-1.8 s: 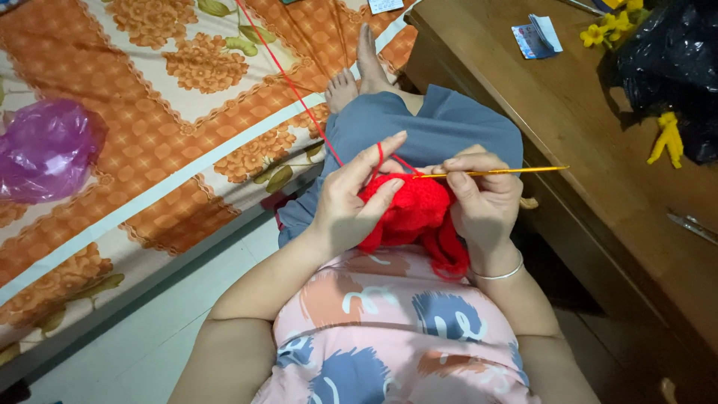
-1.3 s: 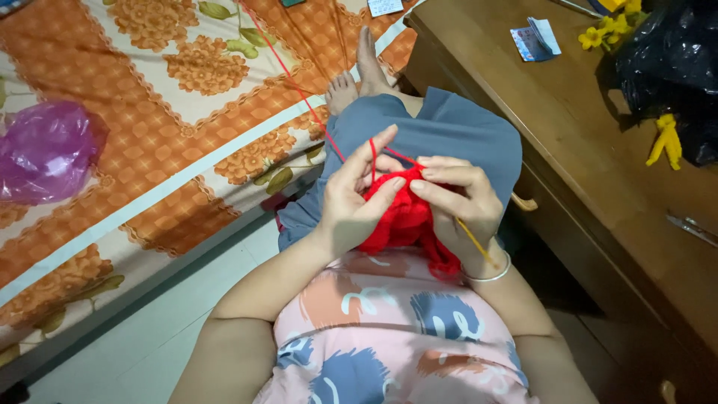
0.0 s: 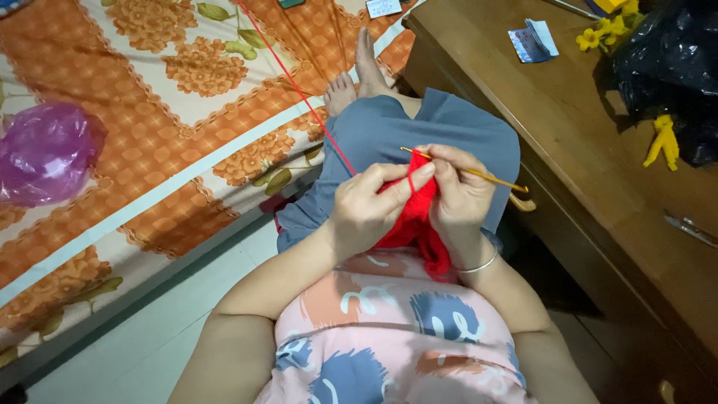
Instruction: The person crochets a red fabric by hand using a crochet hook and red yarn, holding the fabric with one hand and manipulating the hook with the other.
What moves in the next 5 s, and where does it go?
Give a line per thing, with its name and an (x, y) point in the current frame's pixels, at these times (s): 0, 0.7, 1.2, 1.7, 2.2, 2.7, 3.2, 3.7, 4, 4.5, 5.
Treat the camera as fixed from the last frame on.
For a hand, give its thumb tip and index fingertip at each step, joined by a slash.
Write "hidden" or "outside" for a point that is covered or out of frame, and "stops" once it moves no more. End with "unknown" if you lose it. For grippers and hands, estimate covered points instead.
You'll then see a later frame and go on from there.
gold crochet hook: (464, 169) (467, 161) (471, 165) (501, 184) (482, 164) (479, 184) (496, 193) (486, 170) (479, 195) (489, 164) (497, 164)
red crochet fabric with its yarn: (415, 213) (417, 214) (407, 208) (436, 231) (417, 213) (410, 216) (407, 216) (409, 215) (414, 215) (414, 208) (416, 209)
left hand: (412, 177)/(426, 173) (416, 186)/(430, 178) (386, 172)/(395, 146) (440, 277)/(457, 203) (435, 188)/(422, 123) (416, 187)/(410, 132) (408, 189)/(417, 139) (417, 183)/(424, 136) (421, 174)/(424, 131) (393, 181)/(401, 120) (404, 174)/(398, 118)
right hand: (436, 162)/(432, 153) (449, 160)/(448, 147) (458, 164)/(456, 155) (478, 190)/(483, 183) (461, 163)/(461, 155) (437, 178)/(440, 176) (453, 183)/(446, 183) (466, 171)/(455, 169) (429, 174)/(431, 177) (454, 161)/(456, 157) (460, 166)/(459, 161)

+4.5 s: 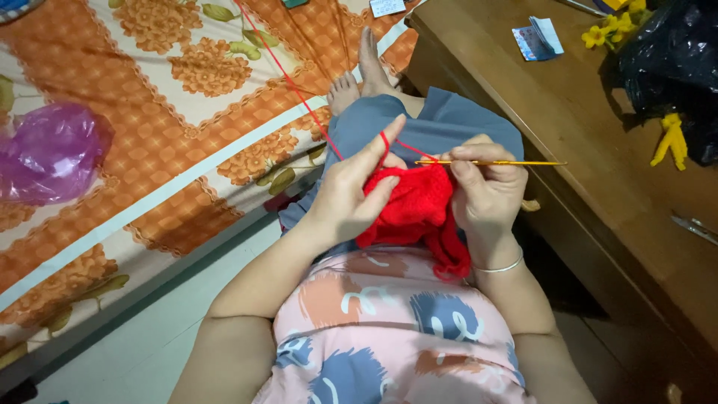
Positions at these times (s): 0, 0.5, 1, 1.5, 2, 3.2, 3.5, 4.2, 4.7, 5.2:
gold crochet hook: (489, 163) (497, 162) (505, 171) (464, 217) (496, 201) (463, 156) (469, 178) (491, 193) (483, 167) (485, 191)
left hand: (392, 179)/(400, 118) (404, 173)/(397, 117) (410, 176)/(398, 116) (409, 174)/(395, 118) (404, 168)/(400, 122) (409, 174)/(414, 153) (423, 185)/(404, 117) (408, 185)/(412, 131) (413, 181)/(422, 138) (422, 177)/(424, 135)
right hand: (454, 159)/(456, 156) (460, 165)/(459, 159) (460, 165)/(456, 165) (434, 180)/(421, 183) (458, 185)/(449, 185) (461, 155)/(455, 146) (443, 174)/(440, 168) (449, 181)/(441, 182) (471, 167)/(457, 166) (432, 167)/(427, 167)

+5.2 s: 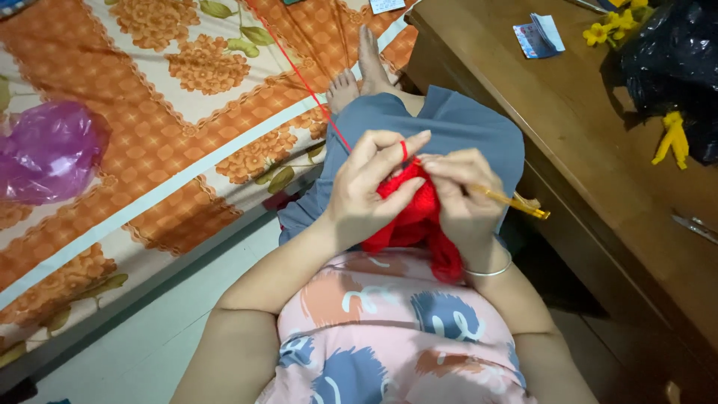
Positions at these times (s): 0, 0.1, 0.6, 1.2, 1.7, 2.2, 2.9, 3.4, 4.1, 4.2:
gold crochet hook: (485, 191) (491, 176) (551, 208) (495, 160) (504, 166) (508, 184) (465, 219) (491, 207) stops
red crochet fabric with its yarn: (412, 213) (414, 210) (450, 233) (412, 206) (414, 211) (418, 209) (407, 214) (410, 209) stops
left hand: (421, 176)/(424, 135) (413, 181)/(417, 144) (460, 268)/(473, 266) (411, 175)/(406, 124) (418, 174)/(414, 128) (417, 173)/(423, 134) (417, 176)/(411, 129) (406, 172)/(396, 117) (409, 175)/(403, 122) (409, 174)/(402, 124)
right hand: (432, 166)/(427, 166) (441, 164)/(437, 161) (506, 223)/(508, 226) (454, 157)/(451, 151) (461, 166)/(457, 165) (453, 166)/(448, 168) (428, 188)/(425, 197) (447, 184)/(444, 184) (443, 175)/(441, 178) (439, 174)/(438, 180)

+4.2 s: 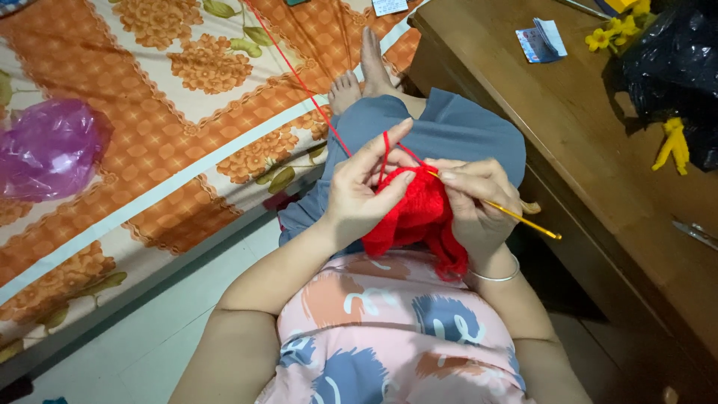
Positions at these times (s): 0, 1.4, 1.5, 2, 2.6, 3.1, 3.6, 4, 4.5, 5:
gold crochet hook: (494, 204) (476, 183) (478, 184) (470, 161) (487, 185) (502, 183) (495, 162) (469, 190) (474, 190) (498, 209)
red crochet fabric with its yarn: (416, 211) (416, 210) (417, 210) (415, 210) (412, 214) (409, 216) (409, 216) (414, 219) (416, 218) (421, 237)
left hand: (412, 174)/(405, 124) (415, 171)/(415, 132) (418, 173)/(422, 138) (419, 180)/(414, 141) (418, 180)/(414, 134) (411, 182)/(420, 141) (409, 179)/(421, 147) (425, 184)/(429, 149) (424, 188)/(430, 139) (372, 257)/(409, 226)
right hand: (442, 175)/(441, 180) (440, 169)/(438, 163) (433, 165)/(432, 163) (461, 158)/(453, 149) (440, 176)/(442, 171) (457, 173)/(449, 175) (477, 162)/(464, 163) (432, 184)/(429, 179) (428, 174)/(426, 174) (447, 213)/(452, 213)

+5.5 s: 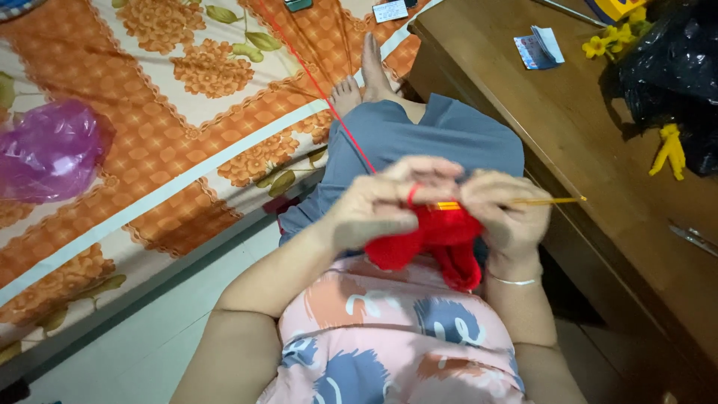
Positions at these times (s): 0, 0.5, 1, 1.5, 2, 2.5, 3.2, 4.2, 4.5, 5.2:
gold crochet hook: (510, 202) (478, 167) (492, 172) (500, 174) (499, 197) (490, 175) (487, 169) (496, 175) (496, 188) (472, 213)
red crochet fabric with its yarn: (433, 233) (416, 209) (418, 213) (420, 212) (418, 212) (416, 212) (415, 212) (419, 212) (420, 212) (409, 212)
left hand: (412, 229)/(448, 195) (410, 180)/(407, 131) (412, 178)/(412, 135) (407, 181)/(412, 139) (407, 176)/(416, 137) (404, 178)/(407, 136) (405, 178)/(406, 137) (407, 180)/(413, 140) (406, 179)/(411, 142) (408, 173)/(407, 130)
right hand: (464, 207)/(469, 204) (443, 168)/(441, 163) (455, 176)/(451, 176) (463, 172)/(454, 176) (444, 176)/(439, 177) (450, 172)/(443, 174) (456, 167)/(450, 168) (456, 173)/(448, 176) (442, 176)/(437, 176) (432, 186)/(424, 183)

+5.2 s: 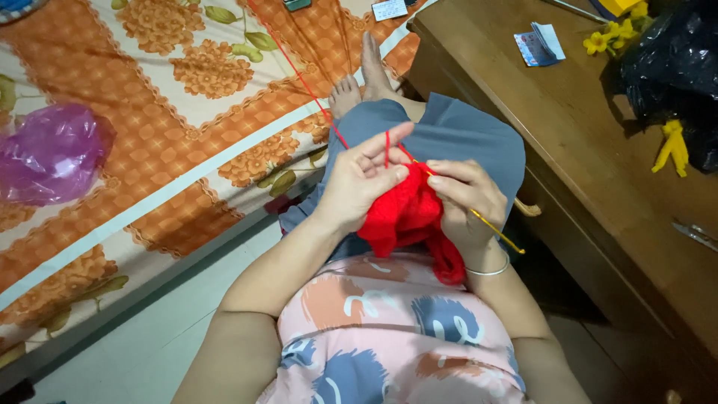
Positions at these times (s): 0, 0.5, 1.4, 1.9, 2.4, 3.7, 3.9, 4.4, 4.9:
gold crochet hook: (472, 211) (477, 182) (478, 181) (480, 185) (491, 192) (484, 171) (481, 167) (496, 171) (492, 202)
left hand: (408, 170)/(406, 128) (404, 170)/(406, 137) (402, 181)/(399, 133) (415, 183)/(399, 118) (415, 187)/(409, 128) (401, 179)/(406, 132) (403, 177)/(404, 133) stops
right hand: (432, 184)/(424, 181) (442, 173)/(439, 175) (459, 181)/(452, 175) (443, 175)/(441, 171) (448, 180)/(444, 186) (456, 173)/(447, 172) (458, 170)/(446, 171) (462, 174)/(449, 177) (436, 174)/(427, 174)

